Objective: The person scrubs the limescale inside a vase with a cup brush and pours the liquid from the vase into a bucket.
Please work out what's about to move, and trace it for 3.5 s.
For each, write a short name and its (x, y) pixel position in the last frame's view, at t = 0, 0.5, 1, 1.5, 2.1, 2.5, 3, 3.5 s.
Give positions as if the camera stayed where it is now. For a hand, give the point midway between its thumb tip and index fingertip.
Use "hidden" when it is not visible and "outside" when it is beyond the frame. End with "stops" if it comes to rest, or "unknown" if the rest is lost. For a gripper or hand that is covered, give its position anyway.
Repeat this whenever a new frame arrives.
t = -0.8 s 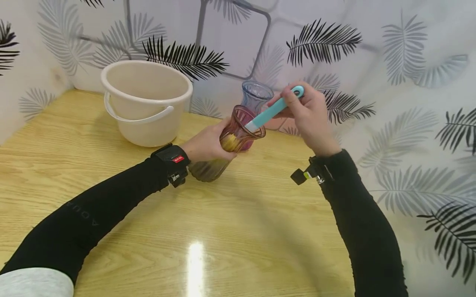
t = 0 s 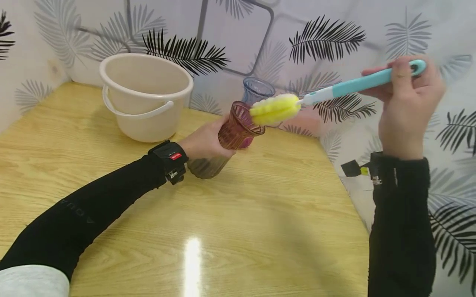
reddish-brown glass vase: (224, 144) (221, 143) (220, 142) (222, 119) (208, 85) (206, 77) (215, 89) hidden
cup brush with yellow sponge and teal handle: (331, 92) (283, 152) (268, 179) stops
left hand: (239, 137) (236, 136) (236, 131) (226, 98) (210, 73) (206, 68) (216, 73) unknown
right hand: (375, 72) (286, 154) (265, 210) (244, 145) (227, 96) (221, 82) (227, 102) unknown

